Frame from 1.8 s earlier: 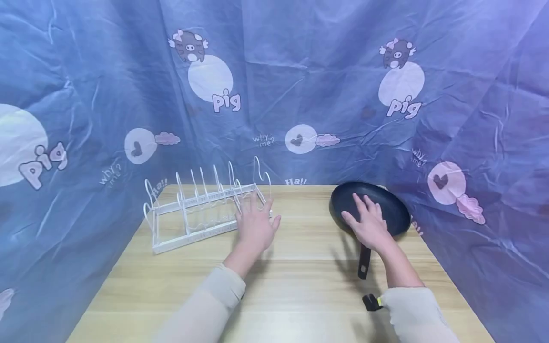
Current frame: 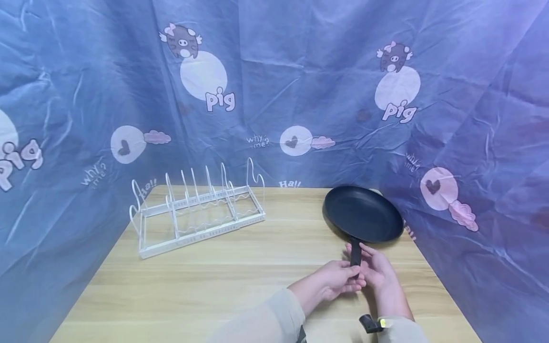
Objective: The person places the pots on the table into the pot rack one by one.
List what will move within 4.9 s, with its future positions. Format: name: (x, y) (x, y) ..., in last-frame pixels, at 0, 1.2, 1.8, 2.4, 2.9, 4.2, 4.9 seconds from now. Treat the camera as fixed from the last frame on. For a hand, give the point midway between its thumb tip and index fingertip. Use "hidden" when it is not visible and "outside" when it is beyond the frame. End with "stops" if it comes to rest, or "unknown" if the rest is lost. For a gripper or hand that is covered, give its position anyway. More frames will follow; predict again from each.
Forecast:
black frying pan: (363, 216) (369, 203) (361, 197) (344, 185) (325, 173) (276, 153) (250, 170)
left hand: (370, 271) (367, 272) (354, 273) (333, 268) (316, 265) (289, 261) (274, 265)
right hand: (362, 246) (364, 234) (352, 231) (334, 228) (316, 223) (277, 214) (258, 223)

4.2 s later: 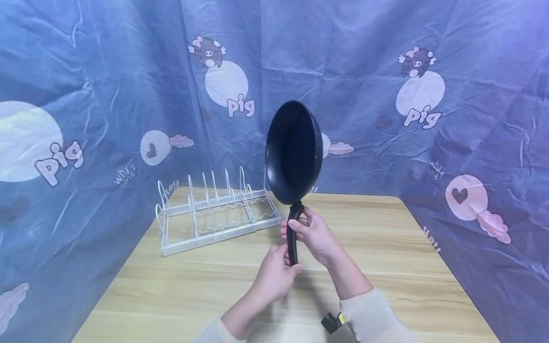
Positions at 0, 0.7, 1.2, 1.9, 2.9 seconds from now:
black frying pan: (293, 156) (268, 173) (266, 184) stops
left hand: (305, 264) (290, 268) (287, 270) stops
right hand: (293, 217) (274, 225) (272, 231) (272, 227) (272, 241)

